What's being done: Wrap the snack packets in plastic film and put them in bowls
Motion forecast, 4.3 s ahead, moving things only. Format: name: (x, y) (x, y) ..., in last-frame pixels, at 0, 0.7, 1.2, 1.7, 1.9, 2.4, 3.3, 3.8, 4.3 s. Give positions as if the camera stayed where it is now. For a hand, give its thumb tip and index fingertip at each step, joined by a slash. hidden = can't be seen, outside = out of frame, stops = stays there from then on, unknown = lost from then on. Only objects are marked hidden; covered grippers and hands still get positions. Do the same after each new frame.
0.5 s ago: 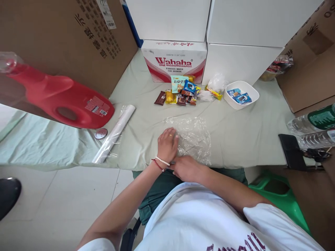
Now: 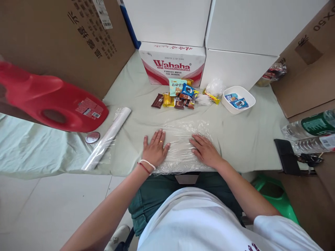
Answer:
dark brown snack packet: (180, 103) (178, 99) (158, 95) (156, 102) (149, 100) (203, 156) (182, 138) (176, 140) (180, 140)
dark brown snack packet: (158, 101) (158, 101) (158, 101) (155, 106) (144, 102) (196, 155) (175, 140) (172, 141) (178, 142)
left hand: (170, 144)/(168, 131) (169, 147)/(164, 132) (169, 147)/(164, 133) (168, 147)/(164, 133) (169, 147)/(164, 132) (167, 145)/(160, 133) (167, 144)/(159, 132) (165, 144)/(159, 133) (161, 142)/(158, 132)
right hand: (192, 150)/(189, 141) (182, 104)/(183, 101) (162, 87)/(163, 92) (153, 100)/(155, 99) (147, 102)/(149, 98) (201, 164)/(200, 156) (186, 146)/(185, 137) (178, 145)/(177, 137) (189, 155)/(186, 145)

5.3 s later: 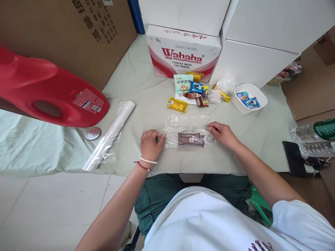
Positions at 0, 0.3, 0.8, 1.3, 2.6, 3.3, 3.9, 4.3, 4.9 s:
clear plastic film sheet: (188, 132) (186, 132) (180, 135) (189, 139) (185, 136) (187, 134) (258, 92) (249, 94) (255, 97)
dark brown snack packet: (191, 139) (191, 139) (192, 140) (186, 138) (184, 136) (186, 134) (258, 92) (249, 94) (255, 97)
left hand: (164, 136)/(163, 138) (151, 142)/(153, 137) (182, 147)/(189, 139) (165, 132)/(161, 134) (194, 155)/(198, 146) (170, 148)/(172, 146) stops
right hand: (210, 129)/(207, 128) (200, 120)/(197, 116) (192, 133)/(187, 132) (192, 147)/(182, 143) (188, 132)/(187, 132) (186, 138)/(187, 134) (258, 84)/(253, 83) (250, 89)/(248, 89) (223, 99)/(218, 96)

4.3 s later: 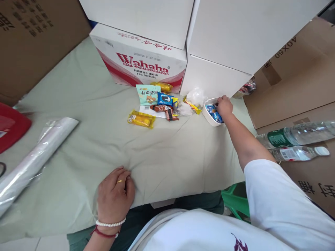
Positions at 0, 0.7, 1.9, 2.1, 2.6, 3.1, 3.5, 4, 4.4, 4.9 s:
clear plastic film sheet: (185, 109) (186, 109) (198, 146) (180, 179) (155, 195) (148, 182) (167, 185) (166, 182) (172, 177) (171, 174)
small crumpled plastic film wad: hidden hidden (192, 129) (192, 129) (189, 120) (185, 106) stops
left hand: (129, 178)/(132, 174) (127, 179)/(132, 174) (150, 183)/(155, 176) (169, 173)/(171, 161) (157, 194)/(150, 172) (153, 185)/(140, 165) (148, 176)/(145, 173) (145, 167)/(140, 168) (132, 161)/(134, 171) (170, 171)/(163, 172)
right hand: (219, 101)/(217, 101) (194, 111)/(189, 109) (211, 158)/(210, 153) (193, 187)/(193, 185) (192, 124)/(192, 118) (161, 180)/(158, 163) (182, 183)/(183, 180) (185, 185)/(186, 182) (190, 182)/(191, 181) (192, 185)/(191, 182)

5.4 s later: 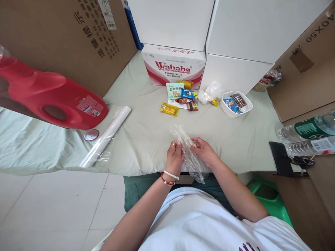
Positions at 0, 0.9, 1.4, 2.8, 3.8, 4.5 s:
clear plastic film sheet: (188, 152) (190, 146) (192, 146) (197, 143) (184, 146) (188, 145)
left hand: (182, 140)/(181, 146) (170, 145)/(170, 134) (170, 139)/(166, 141) (192, 135)/(193, 130) (162, 135)/(160, 138) (175, 137)/(173, 128)
right hand: (188, 145)/(189, 141) (206, 134)/(208, 137) (209, 132)/(210, 134) (177, 139)/(174, 125) (175, 148)/(176, 126) (180, 141)/(180, 127)

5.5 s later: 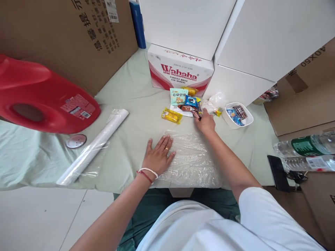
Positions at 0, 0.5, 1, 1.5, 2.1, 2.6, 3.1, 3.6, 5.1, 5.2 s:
clear plastic film sheet: (189, 160) (190, 161) (191, 159) (189, 162) (187, 162) (188, 162) (190, 159) (188, 148) (195, 149) (195, 149)
orange-brown snack packet: (197, 114) (189, 151) (187, 154) (187, 154) (187, 154) (188, 155) (192, 155) stops
orange-brown snack packet: (187, 108) (187, 108) (183, 105) (186, 151) (185, 150) (188, 151) (192, 152) stops
left hand: (174, 152)/(174, 139) (174, 152)/(175, 138) (174, 152)/(175, 139) (174, 152)/(175, 138) (174, 152)/(174, 139) (173, 151)/(173, 138) (154, 159)/(165, 147) (165, 159)/(165, 163) (172, 174)/(192, 157) (174, 172)/(195, 157)
right hand: (196, 118)/(204, 109) (194, 161)/(188, 149) (186, 108)/(185, 107) (191, 156)/(190, 153) (188, 157)/(184, 145) (190, 164)/(185, 146) (208, 181)/(203, 180) (207, 151)/(202, 151) (181, 130)/(180, 131) (180, 132)/(178, 128)

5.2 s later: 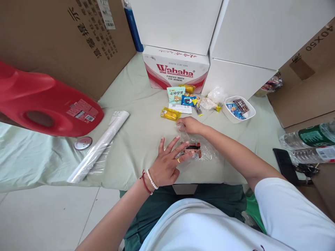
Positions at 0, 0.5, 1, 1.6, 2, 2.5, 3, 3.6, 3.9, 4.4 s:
clear plastic film sheet: (195, 145) (194, 145) (184, 145) (187, 146) (186, 146) (190, 145) (182, 142) (182, 142) (188, 144) (193, 148)
orange-brown snack packet: (193, 152) (191, 151) (189, 151) (191, 152) (194, 152) (196, 152) (189, 154) (186, 144) (187, 143) (187, 146)
orange-brown snack packet: (193, 149) (191, 149) (189, 149) (191, 150) (194, 150) (196, 150) (189, 152) (186, 142) (187, 143) (187, 144)
left hand: (174, 169)/(193, 153) (186, 141)/(194, 133) (161, 135)/(159, 142) (160, 159)/(164, 160) (189, 157)/(195, 153) (192, 153)/(196, 149) (181, 153)/(191, 151) (180, 138)/(168, 130) (187, 155)/(196, 151) (188, 160)/(199, 151)
right hand: (179, 129)/(177, 126) (189, 123)/(188, 112) (193, 149)/(192, 150) (193, 143)/(192, 146) (192, 143)/(193, 145) (195, 132)/(196, 134) (190, 153)/(183, 148) (189, 155)/(179, 150) (189, 161)/(180, 158) (203, 155)/(204, 149)

